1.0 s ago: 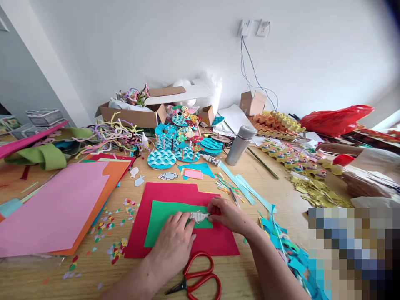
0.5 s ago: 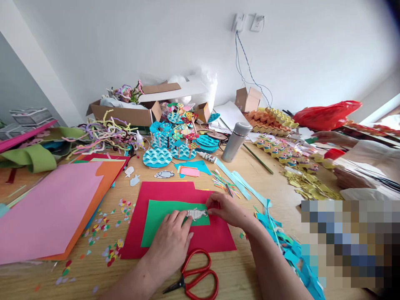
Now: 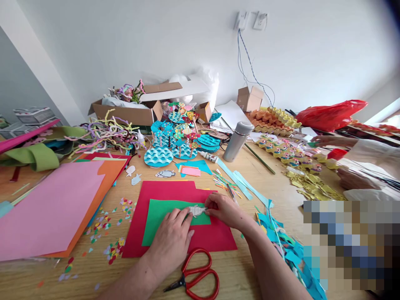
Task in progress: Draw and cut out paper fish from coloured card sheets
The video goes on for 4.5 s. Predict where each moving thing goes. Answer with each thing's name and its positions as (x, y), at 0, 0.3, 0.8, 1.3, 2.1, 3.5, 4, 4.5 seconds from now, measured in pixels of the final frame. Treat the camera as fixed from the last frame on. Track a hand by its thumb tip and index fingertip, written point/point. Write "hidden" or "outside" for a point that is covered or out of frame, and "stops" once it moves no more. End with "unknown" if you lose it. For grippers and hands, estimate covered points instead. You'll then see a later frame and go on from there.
grey pen: (232, 193) (232, 193) (232, 193) (232, 193) (232, 193) (234, 190) (228, 194) (218, 191)
left hand: (191, 229)/(195, 216) (191, 230)/(195, 215) (191, 229)/(195, 214) (178, 226)/(190, 201) (191, 230)/(197, 210) (191, 228)/(197, 211) (193, 227)/(197, 212) (194, 227)/(197, 212)
right hand: (209, 212)/(207, 210) (208, 210)/(207, 209) (208, 209)/(207, 209) (208, 210)/(208, 209) (209, 210)/(208, 209) (233, 186)/(236, 191) (227, 181)/(223, 176) (215, 187)/(216, 182)

